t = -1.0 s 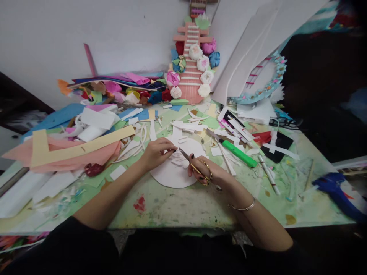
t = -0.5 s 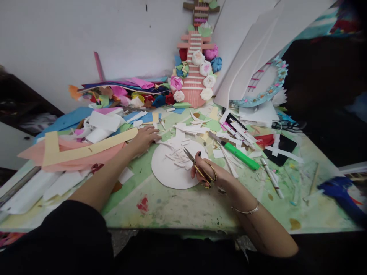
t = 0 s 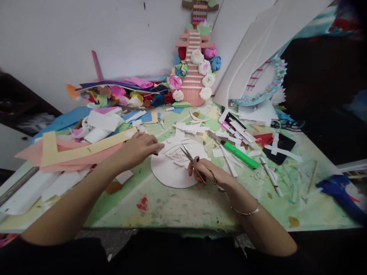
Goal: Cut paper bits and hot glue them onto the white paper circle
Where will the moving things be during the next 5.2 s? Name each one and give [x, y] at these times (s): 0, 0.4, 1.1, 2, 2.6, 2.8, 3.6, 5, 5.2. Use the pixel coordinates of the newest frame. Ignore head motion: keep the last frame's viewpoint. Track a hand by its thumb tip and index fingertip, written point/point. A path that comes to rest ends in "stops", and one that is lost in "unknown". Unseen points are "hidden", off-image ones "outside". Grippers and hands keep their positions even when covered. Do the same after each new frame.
gold-handled scissors: [194, 163] [193, 168] [190, 170] [189, 169] [189, 170] [186, 169] [190, 163] [188, 168] [188, 167]
thin white paper strip: [165, 145] [163, 161] [162, 160] [165, 161] [161, 157] [164, 160] [166, 154] [171, 161] [169, 159]
left hand: [155, 148]/[162, 148] [151, 165]/[161, 164] [156, 164]/[159, 160] [160, 165]/[165, 162] [160, 159]/[162, 161] [167, 159]/[166, 163] [168, 153]/[167, 156] [177, 158]/[172, 159] [172, 157]/[171, 156]
right hand: [192, 156]/[192, 177] [188, 161]/[196, 182] [187, 162]/[190, 185] [187, 158]/[187, 183] [188, 156]/[186, 182] [187, 159]/[183, 182] [187, 160]/[189, 177] [181, 165]/[190, 180] [183, 164]/[191, 180]

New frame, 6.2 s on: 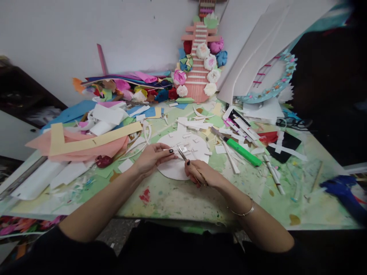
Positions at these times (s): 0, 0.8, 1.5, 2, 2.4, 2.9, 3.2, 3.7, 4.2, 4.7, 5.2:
gold-handled scissors: [189, 163] [187, 164] [202, 155] [208, 149] [204, 149] [193, 157] [193, 160] [190, 161] [190, 161] [196, 156] [191, 160]
long curved white paper strip: [147, 132] [147, 132] [147, 132] [146, 132] [145, 131] [169, 155] [166, 157] [170, 156] [165, 155] [170, 150] [168, 149]
left hand: [175, 151]/[171, 149] [180, 153]/[176, 158] [173, 149]/[168, 153] unknown
right hand: [184, 160]/[189, 176] [182, 163]/[191, 179] [196, 148]/[199, 165] [204, 144]/[203, 159] [199, 146]/[199, 162] [190, 155]/[193, 171] [188, 157]/[196, 174] [185, 159]/[193, 174] [187, 158]/[193, 176] [191, 152]/[195, 169] [186, 157]/[194, 174]

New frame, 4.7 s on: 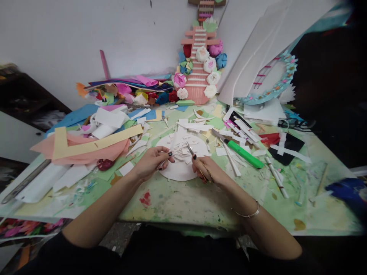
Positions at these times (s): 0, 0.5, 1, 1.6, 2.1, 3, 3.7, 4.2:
gold-handled scissors: [196, 159] [191, 164] [189, 165] [186, 168] [192, 163] [193, 161] [195, 162] [192, 165]
right hand: [191, 155]/[195, 172] [186, 160]/[194, 177] [183, 164]/[192, 178] [181, 170]/[191, 182] [188, 160]/[195, 176] [189, 160]/[195, 175] [187, 161]/[196, 175] [188, 162]/[194, 178]

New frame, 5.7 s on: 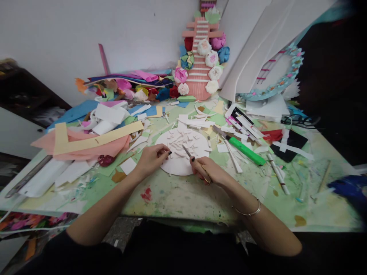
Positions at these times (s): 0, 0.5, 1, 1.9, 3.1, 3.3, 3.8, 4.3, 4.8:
gold-handled scissors: [193, 159] [215, 151] [224, 169] stops
wide white paper scrap: [192, 123] [192, 123] [192, 123] [196, 122] [190, 120] [193, 120] [210, 124] hidden hidden
left hand: [169, 153]/[170, 153] [177, 156]/[177, 147] [174, 171]/[172, 175] [169, 133]/[169, 132] [171, 128]/[175, 124] [171, 125]/[174, 125] [168, 132]/[167, 130] [167, 141]/[170, 138] [164, 141]/[168, 141]
right hand: [188, 158]/[196, 174] [209, 154]/[216, 154] [228, 159]/[225, 160] [207, 128]/[201, 124] [204, 117]/[198, 116] [208, 112]/[204, 108] [224, 109]/[222, 103] [201, 127]/[198, 122] [198, 128]/[193, 125]

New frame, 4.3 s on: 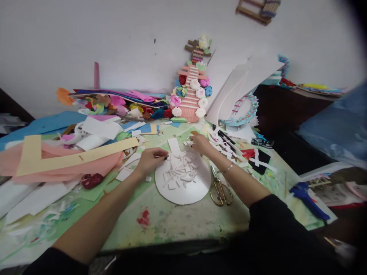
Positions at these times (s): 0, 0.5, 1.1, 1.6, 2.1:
left hand: [166, 158]/[168, 155] [160, 158]/[163, 158] [167, 158]/[171, 157] [148, 179]/[150, 176] [168, 167]/[166, 166]
right hand: [194, 145]/[190, 141] [191, 146]/[187, 143] [196, 137]/[191, 135] [198, 126]/[196, 128] [187, 142]/[184, 142]

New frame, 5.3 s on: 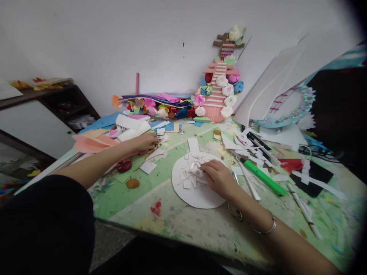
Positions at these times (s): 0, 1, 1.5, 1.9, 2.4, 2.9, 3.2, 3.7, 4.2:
gold-handled scissors: [237, 191] [237, 191] [238, 193] [241, 195] [251, 198] [219, 190] [217, 191] [217, 190] [210, 192]
yellow L-shaped paper: hidden [117, 139] [108, 149] stops
short white paper strip: hidden hidden hidden [160, 140] [176, 159] [193, 175] [197, 179] [195, 177] [200, 181]
right hand: [207, 171]/[199, 171] [221, 158]/[213, 155] [233, 192]/[237, 185] [241, 199]/[242, 191] [249, 199]/[241, 190] [217, 188]/[208, 190] [208, 190]/[214, 200] [209, 191]/[209, 199] [199, 188]/[204, 201]

